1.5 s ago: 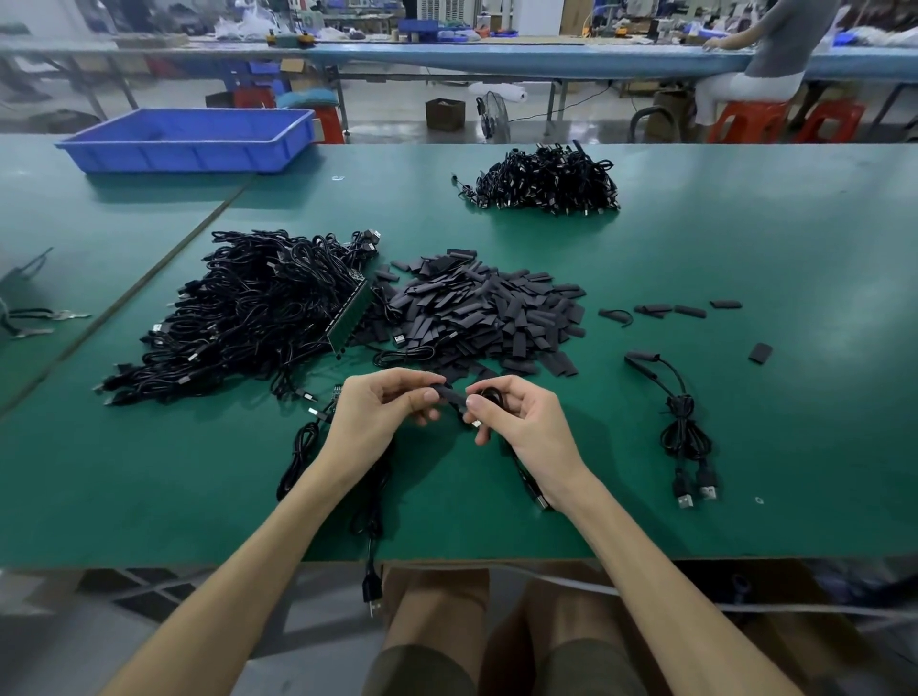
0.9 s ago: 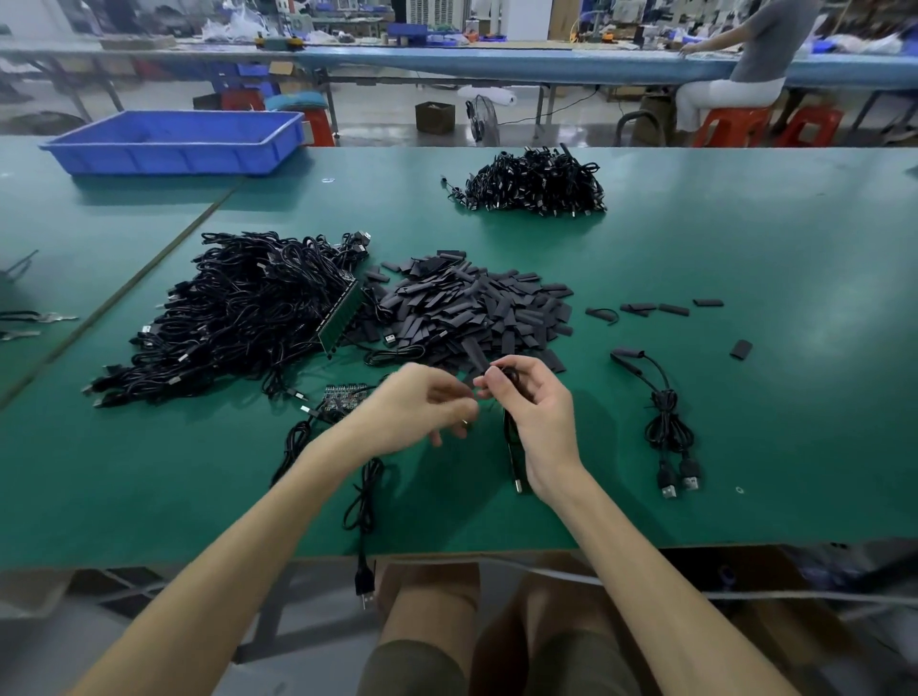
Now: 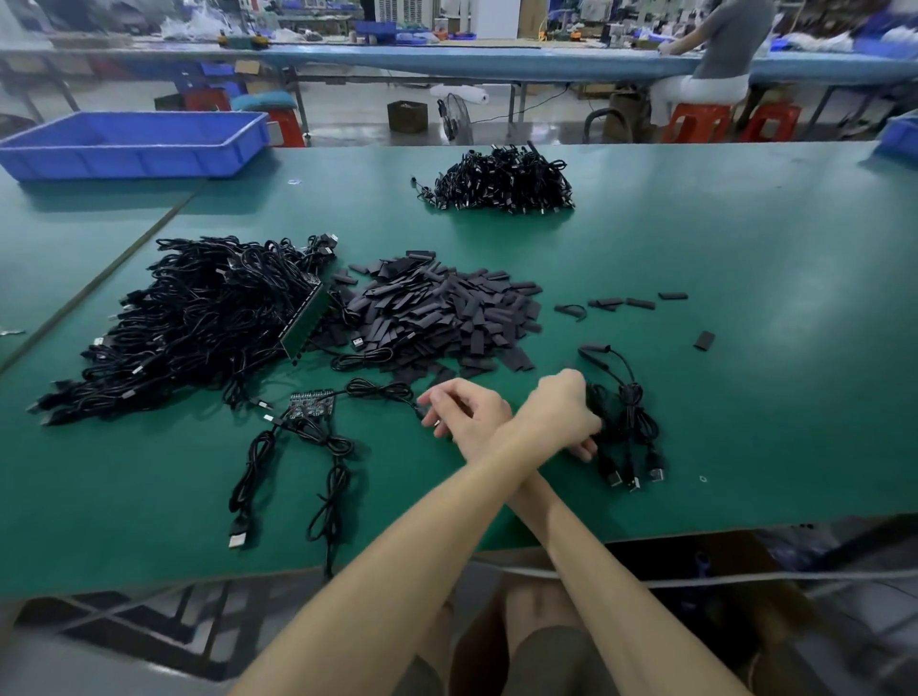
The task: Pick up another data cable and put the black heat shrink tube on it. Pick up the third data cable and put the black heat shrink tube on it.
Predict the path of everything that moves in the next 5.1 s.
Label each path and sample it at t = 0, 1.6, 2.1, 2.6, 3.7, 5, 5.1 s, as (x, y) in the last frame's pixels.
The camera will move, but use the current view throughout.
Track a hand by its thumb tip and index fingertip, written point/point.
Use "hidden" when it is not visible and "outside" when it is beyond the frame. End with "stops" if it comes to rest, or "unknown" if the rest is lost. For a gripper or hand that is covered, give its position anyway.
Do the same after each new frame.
black USB data cable: (601, 423) (607, 408) (642, 417) (638, 409) stops
black USB data cable: (379, 389) (379, 389) (379, 389) hidden (326, 447) (408, 472) (409, 474)
black USB data cable: (333, 497) (333, 497) (333, 497) (333, 497) (326, 514) (362, 523) (363, 523)
circuit board strip with black cable: (262, 449) (262, 449) (262, 449) (262, 449) (247, 466) (379, 424) (380, 426)
left hand: (584, 416)/(590, 406) (580, 406)/(573, 406) (596, 414)/(656, 380) (411, 335)/(440, 322) (273, 400)/(306, 423) (414, 399)/(408, 386) (415, 401)/(411, 391)

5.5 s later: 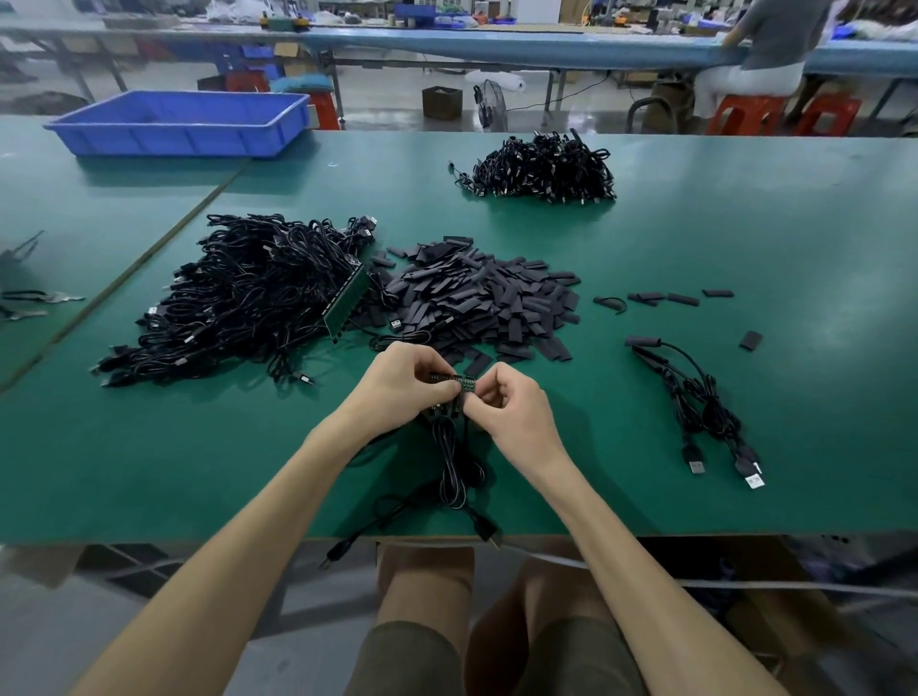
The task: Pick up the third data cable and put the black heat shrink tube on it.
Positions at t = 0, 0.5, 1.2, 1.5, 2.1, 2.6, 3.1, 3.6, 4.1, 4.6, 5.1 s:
black USB data cable: (449, 462) (477, 462) (413, 384) (440, 407) (455, 418) (454, 422) (466, 422) (461, 422) (457, 423) (446, 424) (448, 428)
black USB data cable: (402, 505) (405, 503) (380, 376) (405, 391) (353, 394) stops
circuit board strip with black cable: (427, 415) (433, 420) (309, 479) (296, 418) stops
black heat shrink tube: hidden hidden hidden (447, 362) (447, 362) (471, 368) (497, 376) (501, 377) (486, 362) (450, 347) (455, 355)
left hand: (457, 385)/(454, 384) (452, 386)/(449, 387) (333, 356)/(336, 344) (435, 382)/(437, 383) (438, 363)/(423, 366) (459, 372)/(441, 378) (496, 383)/(487, 382) (501, 385)/(504, 384) (487, 369)/(488, 366) (441, 336)/(454, 344) (446, 341)/(457, 354)
right hand: (463, 401)/(479, 404) (469, 399)/(483, 404) (559, 359)/(550, 358) (549, 356)/(542, 355) (538, 356)/(526, 355) (517, 364)/(515, 352) (506, 369)/(510, 357) (508, 368)/(508, 353) (509, 363)/(497, 352) (491, 372)/(493, 361) (474, 382)/(476, 375)

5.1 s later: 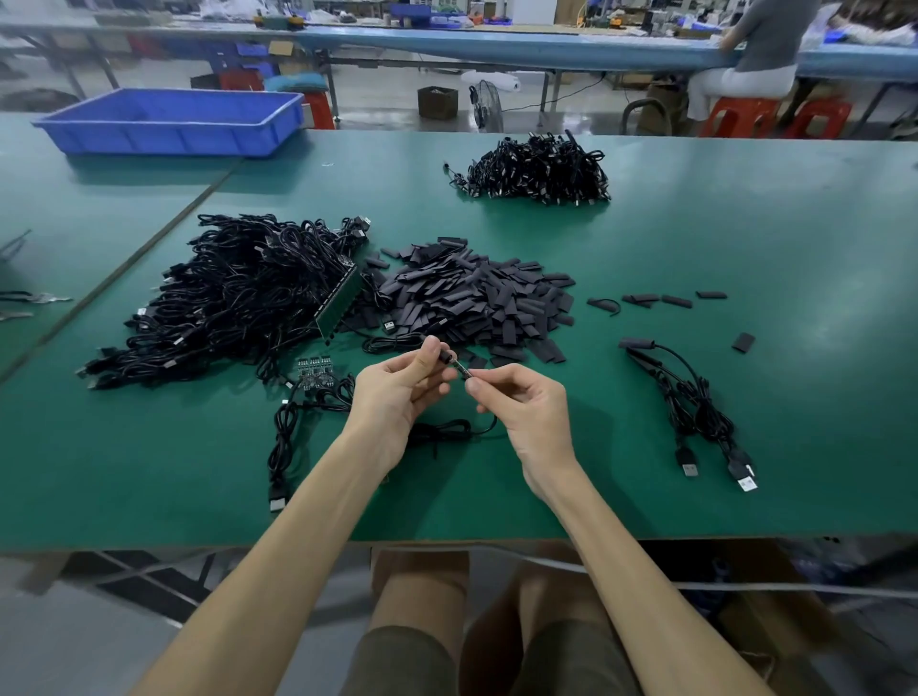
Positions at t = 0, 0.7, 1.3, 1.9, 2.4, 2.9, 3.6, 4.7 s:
black heat shrink tube: (449, 357) (447, 366) (445, 367) (450, 369) (453, 373) stops
left hand: (440, 343)/(451, 356) (442, 354)/(446, 366) (434, 351)/(441, 358) (442, 364)/(449, 369) (448, 366)/(453, 374) (450, 362)/(454, 383) (460, 370)/(461, 391) (448, 373)/(455, 382)
right hand: (468, 385)/(470, 377) (467, 391)/(467, 388) (465, 391)/(463, 383) (458, 387)/(468, 379) (469, 390)/(467, 388) stops

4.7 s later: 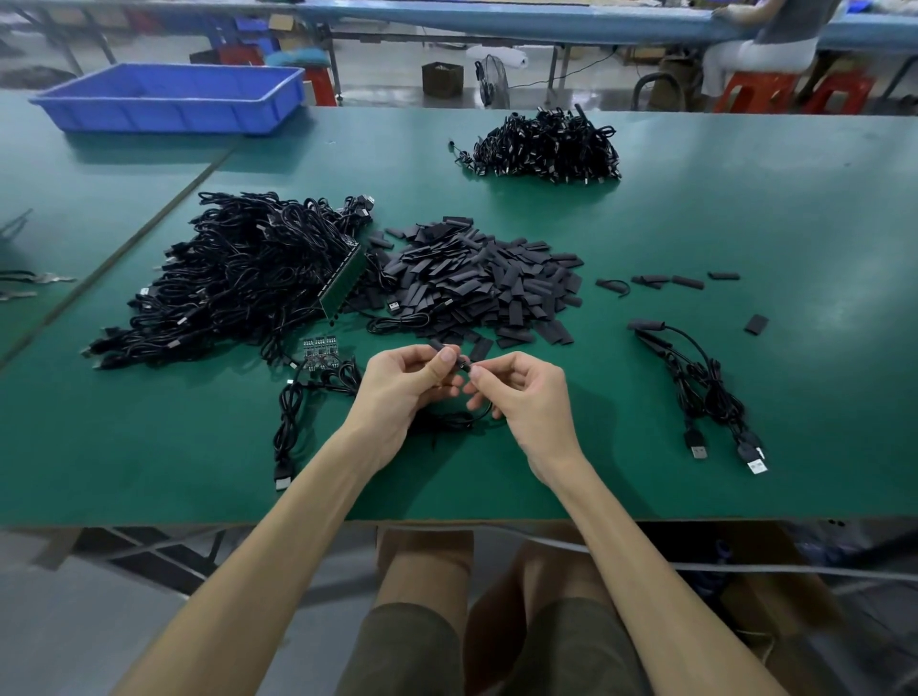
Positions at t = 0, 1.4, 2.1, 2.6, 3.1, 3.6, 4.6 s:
left hand: (454, 353)/(461, 363) (457, 359)/(454, 364) (455, 359)/(457, 345) (458, 362)/(465, 355) stops

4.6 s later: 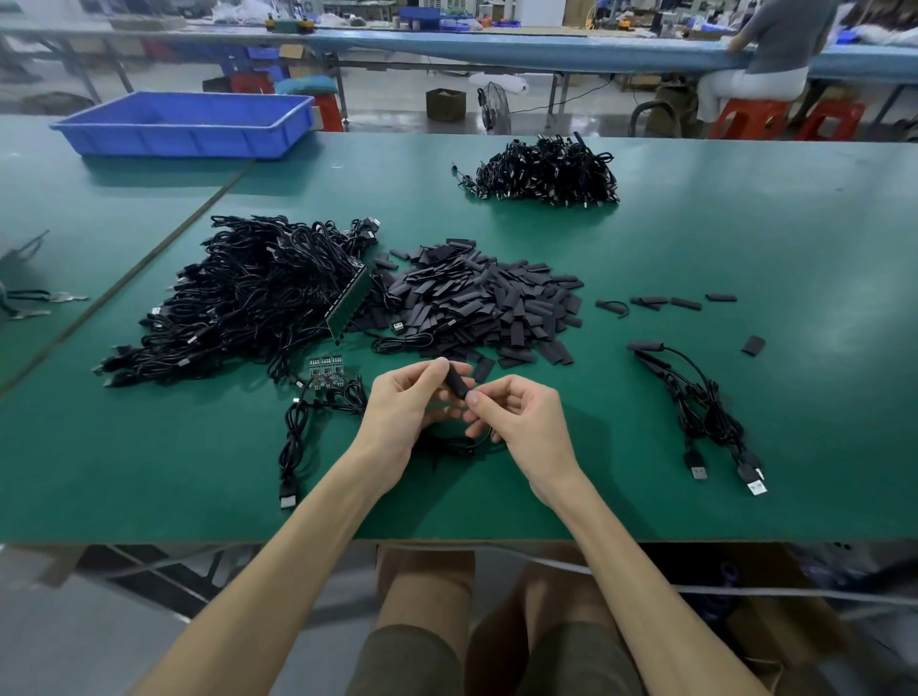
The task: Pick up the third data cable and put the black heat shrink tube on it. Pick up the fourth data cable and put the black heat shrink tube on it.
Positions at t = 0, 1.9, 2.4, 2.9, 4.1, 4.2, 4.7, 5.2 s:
black USB data cable: (452, 446) (647, 356) (677, 424) (689, 425) stops
black USB data cable: (350, 397) (350, 397) (350, 397) (350, 397) (467, 467) (467, 467) (472, 454) (498, 432)
circuit board strip with black cable: (297, 420) (297, 420) (297, 420) (297, 420) (383, 437) (383, 438) (402, 431) (359, 385)
black heat shrink tube: (455, 382) hidden (623, 350) stops
left hand: (448, 362)/(469, 372) (649, 329)/(644, 329) (655, 393)/(649, 403) (490, 326)/(514, 324) (460, 393)/(460, 384) (463, 393)/(461, 385) (448, 381)/(450, 375) (457, 412)/(449, 392)

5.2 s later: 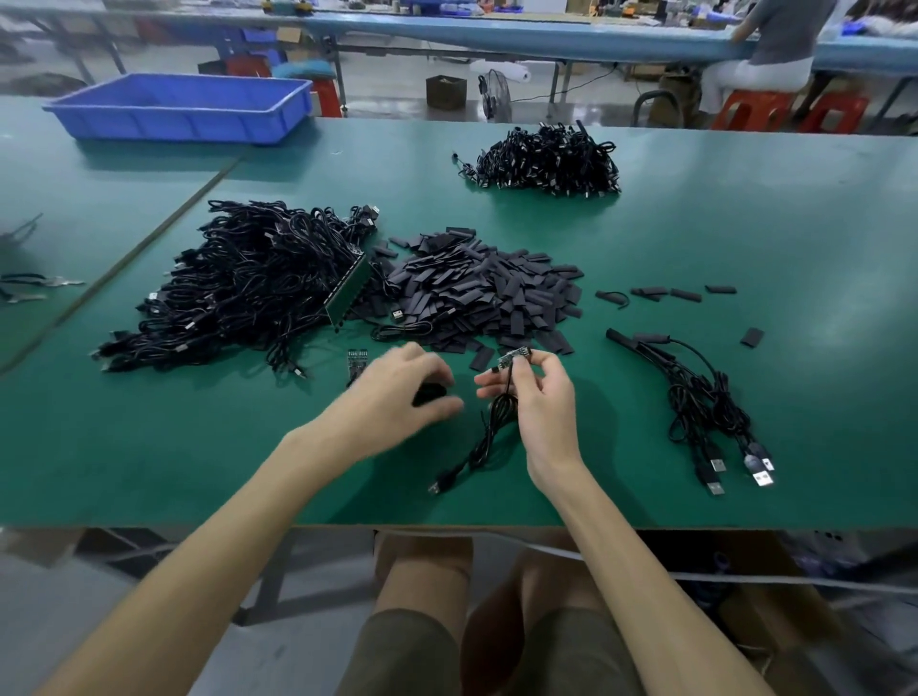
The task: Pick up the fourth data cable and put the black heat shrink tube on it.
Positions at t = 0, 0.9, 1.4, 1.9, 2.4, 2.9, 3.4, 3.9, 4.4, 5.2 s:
black USB data cable: (496, 419) (495, 443) (494, 452) (501, 457) (504, 457) (513, 463) (517, 470) stops
circuit board strip with black cable: (359, 370) (311, 412) stops
black heat shrink tube: hidden hidden (482, 349) (484, 370) (479, 365) (453, 346) (456, 350) stops
left hand: (456, 399)/(448, 380) (487, 354)/(471, 350) (479, 350)/(479, 360) (480, 365)/(480, 378) (482, 375)/(481, 356) (451, 350)/(461, 343) (453, 354)/(459, 349) (453, 358)/(459, 349) (454, 358)/(459, 350) (456, 362)/(466, 353)
right hand: (521, 357)/(511, 361) (524, 357)/(496, 365) (504, 365)/(502, 359) (495, 364)/(494, 377) (485, 367)/(490, 377) (492, 365)/(487, 378) (487, 368)/(483, 384) stops

